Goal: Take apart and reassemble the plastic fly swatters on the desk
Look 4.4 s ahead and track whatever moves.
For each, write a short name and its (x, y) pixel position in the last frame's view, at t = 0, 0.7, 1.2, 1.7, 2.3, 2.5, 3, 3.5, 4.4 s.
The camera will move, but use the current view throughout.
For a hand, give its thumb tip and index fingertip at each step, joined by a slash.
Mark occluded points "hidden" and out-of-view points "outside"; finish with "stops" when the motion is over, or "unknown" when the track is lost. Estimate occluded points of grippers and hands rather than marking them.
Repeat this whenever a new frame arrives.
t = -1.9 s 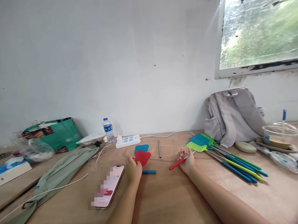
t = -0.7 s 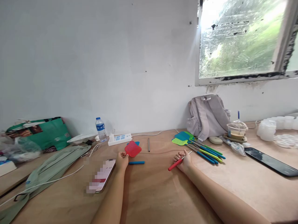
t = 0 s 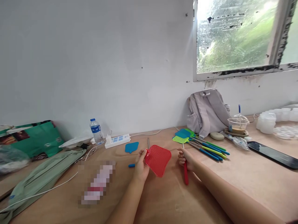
red fly swatter head: (158, 160) (147, 171) (149, 177) (153, 190) (156, 198) (156, 197) (155, 197) (152, 172) (179, 137)
red handle grip: (186, 173) (184, 157) (182, 155) (183, 153) (182, 156) (183, 156) (182, 160) (183, 156) (206, 155)
metal swatter rod: (183, 151) (166, 155) (165, 160) (170, 167) (171, 171) (171, 172) (170, 171) (169, 161) (191, 144)
left hand: (146, 150)/(144, 151) (151, 154)/(152, 156) (159, 163)/(160, 170) (166, 172)/(164, 176) (168, 177)/(167, 181) (169, 177)/(167, 181) (168, 175)/(165, 180) (154, 161)/(154, 158) (133, 164)/(135, 162)
right hand: (176, 149)/(181, 153) (168, 159)/(164, 156) (168, 163)/(164, 161) (174, 168)/(168, 170) (165, 163)/(164, 161) (165, 163)/(164, 163) (165, 166)/(164, 165) (178, 162)/(171, 161) (192, 149)/(188, 145)

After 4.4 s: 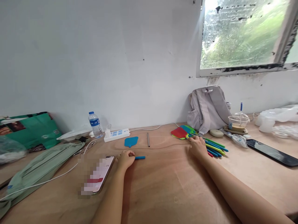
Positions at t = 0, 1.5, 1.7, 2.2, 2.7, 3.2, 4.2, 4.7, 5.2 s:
red fly swatter head: (179, 133) (171, 139) stops
metal swatter rod: (191, 140) (187, 145) stops
blue handle grip: (139, 158) (141, 150) (141, 150) (141, 150) (141, 151) (142, 149) (152, 153) (152, 154) (153, 151)
metal swatter rod: (149, 139) (142, 161) (142, 161) (142, 161) (148, 166) (156, 149) (167, 148) (167, 149) (170, 148)
left hand: (133, 158)/(135, 156) (140, 153)/(141, 151) (140, 153)/(141, 151) (141, 153)/(141, 151) (145, 153)/(145, 151) (146, 152)/(147, 150) (150, 159)/(154, 157) (151, 159)/(155, 157) (148, 155)/(154, 149)
right hand: (192, 145)/(188, 141) (158, 160)/(153, 157) (161, 167)/(158, 155) (214, 191)/(220, 181) (148, 173)/(145, 168) (159, 148)/(161, 151) (169, 141)/(168, 147) (168, 142)/(168, 147) (167, 142)/(166, 147)

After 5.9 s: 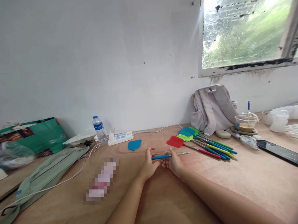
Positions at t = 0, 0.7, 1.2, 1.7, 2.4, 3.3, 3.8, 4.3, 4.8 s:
blue fly swatter head: (135, 145) (135, 145) (135, 145) (139, 147) (136, 149) (145, 146) (145, 145) stops
blue handle grip: (160, 157) (161, 158) (160, 156) (164, 154) (174, 170) (174, 180) (173, 180) (173, 179) (175, 181)
metal swatter rod: (179, 154) (182, 156) (181, 153) (182, 152) (163, 152) (157, 161) (155, 158) (155, 157) (157, 158)
left hand: (158, 164)/(156, 150) (156, 167)/(156, 150) (148, 155)/(149, 147) (138, 153)/(140, 149) (140, 149)/(140, 150) (152, 150)/(150, 150) unknown
right hand: (169, 149)/(164, 155) (169, 150)/(164, 157) (169, 147)/(164, 155) (172, 147)/(169, 152) (162, 151)/(162, 156) (156, 165)/(158, 167) (156, 163)/(157, 168) stops

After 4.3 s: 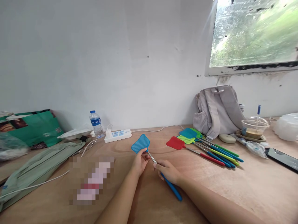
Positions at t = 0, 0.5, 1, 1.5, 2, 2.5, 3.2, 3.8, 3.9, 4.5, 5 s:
blue fly swatter head: (144, 144) (144, 143) (146, 144) (146, 143) (132, 146) (137, 148) (131, 149) (189, 132) stops
blue handle grip: (172, 187) (174, 190) (174, 191) (176, 193) (168, 172) (176, 159) (172, 162) (228, 152) stops
metal swatter rod: (154, 160) (155, 161) (157, 162) (158, 163) (151, 158) (159, 154) (153, 156) (205, 139) stops
right hand: (154, 164)/(155, 170) (154, 164)/(155, 171) (154, 162)/(155, 171) (154, 163)/(157, 172) (164, 172)/(160, 163) (173, 159)/(174, 158) (173, 165)/(167, 161) (209, 142)/(210, 143) (211, 145)/(212, 145) (164, 170)/(166, 173) (168, 164)/(172, 171)

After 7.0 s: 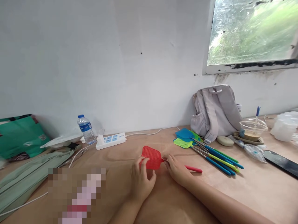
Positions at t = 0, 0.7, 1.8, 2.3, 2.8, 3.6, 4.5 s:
red fly swatter head: (152, 157) (141, 150) (130, 150) (132, 149) (128, 149) (127, 155) (127, 155)
red handle grip: (192, 169) hidden (161, 177) (160, 177) (164, 178) (170, 173) (166, 169)
metal swatter rod: (171, 162) hidden (156, 159) (157, 155) (160, 154) (174, 155) (172, 157)
left hand: (151, 171)/(149, 159) (146, 151)/(144, 151) (129, 150)/(125, 144) (133, 151)/(134, 148) (135, 151)/(135, 148) (172, 177)/(168, 176) (167, 168)/(166, 169)

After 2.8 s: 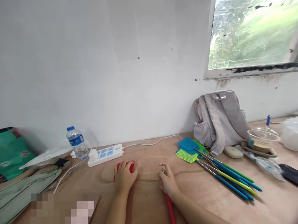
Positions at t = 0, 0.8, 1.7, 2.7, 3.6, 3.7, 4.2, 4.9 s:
red fly swatter head: (126, 167) (125, 175) stops
red handle grip: (170, 209) (176, 198) (171, 191) (165, 188) (133, 213) (131, 209) (139, 222) (138, 206)
metal swatter rod: (164, 176) (179, 173) (177, 175) (172, 171) (167, 173) (165, 174) (158, 175) (159, 176)
left hand: (134, 168)/(135, 164) (180, 207)/(175, 205) (174, 194)/(171, 193) (167, 186)/(167, 191) (140, 214)/(140, 219) (135, 213)/(137, 207) outside/(146, 215) (129, 217)/(139, 204)
right hand: (158, 173)/(160, 166) (177, 163)/(178, 160) (176, 165)/(180, 174) (171, 158)/(174, 168) (170, 158)/(174, 162) (162, 165)/(166, 164) (155, 175)/(152, 167) (168, 206)/(158, 193)

